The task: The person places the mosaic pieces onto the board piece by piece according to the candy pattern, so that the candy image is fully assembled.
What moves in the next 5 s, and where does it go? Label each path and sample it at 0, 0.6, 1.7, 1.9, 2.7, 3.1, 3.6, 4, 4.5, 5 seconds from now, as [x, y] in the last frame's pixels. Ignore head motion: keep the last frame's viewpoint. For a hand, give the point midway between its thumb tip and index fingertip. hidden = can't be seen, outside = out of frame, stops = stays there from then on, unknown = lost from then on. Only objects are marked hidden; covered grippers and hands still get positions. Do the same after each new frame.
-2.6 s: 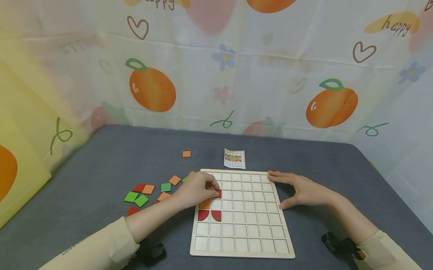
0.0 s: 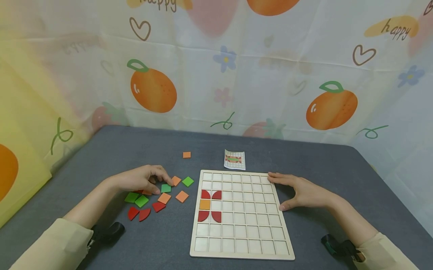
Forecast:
teal green square tile: [166, 188] [165, 186] [173, 178] [177, 177] [206, 198] [216, 201] [217, 204] stops
left hand: [164, 189] [162, 187] [170, 178] [174, 177] [202, 196] [212, 199] [213, 202] [213, 203] [212, 204] [209, 198]

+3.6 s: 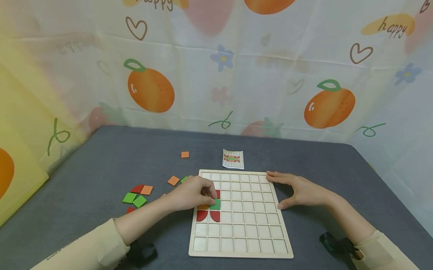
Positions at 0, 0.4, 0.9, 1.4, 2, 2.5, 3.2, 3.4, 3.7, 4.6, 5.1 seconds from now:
lime green square tile: [183, 179] [183, 179] [183, 179] [183, 179] [183, 179] [183, 179] [186, 181] [185, 180] [186, 180] [196, 181] [218, 196]
left hand: [211, 202] [211, 203] [211, 204] [207, 198] [186, 182] [184, 179] [185, 182] [185, 182] [186, 183] [195, 181] [215, 194]

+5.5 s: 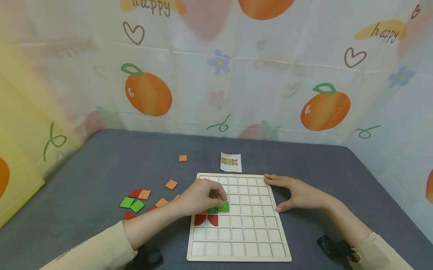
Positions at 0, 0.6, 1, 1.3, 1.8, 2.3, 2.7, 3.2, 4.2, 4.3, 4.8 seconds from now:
left hand: [220, 204] [222, 206] [221, 207] [221, 207] [208, 191] [169, 184] [135, 193] [126, 201] [123, 203] stops

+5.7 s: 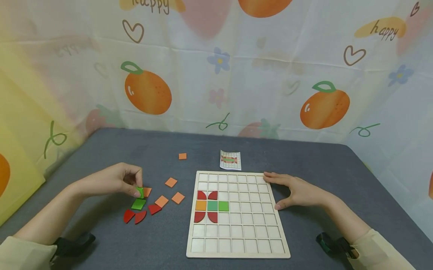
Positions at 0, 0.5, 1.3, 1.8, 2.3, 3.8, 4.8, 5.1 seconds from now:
lime green square tile: [140, 193] [166, 195] [204, 199] [227, 201] [235, 205] stops
left hand: [137, 193] [164, 194] [199, 196] [222, 199] [231, 202] [204, 188] [147, 192] [141, 197]

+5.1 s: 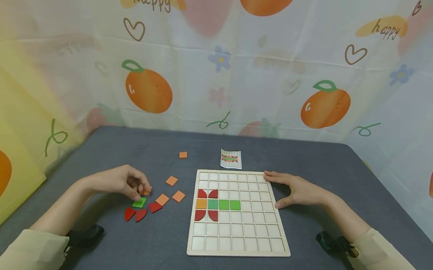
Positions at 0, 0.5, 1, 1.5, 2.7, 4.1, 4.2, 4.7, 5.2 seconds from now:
lime green square tile: [139, 202] [139, 202] [140, 202] [139, 202] [159, 195] [230, 206] [235, 205] [246, 202] [247, 204]
left hand: [142, 196] [138, 201] [136, 203] [135, 202] [158, 195] [228, 205] [231, 204] [242, 199] [243, 201]

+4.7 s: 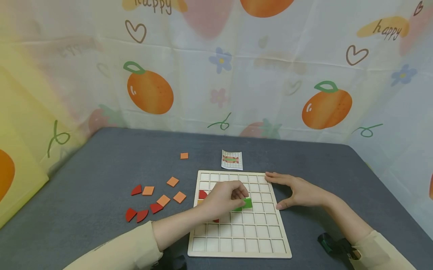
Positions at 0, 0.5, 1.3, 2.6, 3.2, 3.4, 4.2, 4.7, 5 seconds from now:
left hand: [243, 200] [244, 202] [243, 204] [191, 169] [168, 166] [168, 170] [173, 182] stops

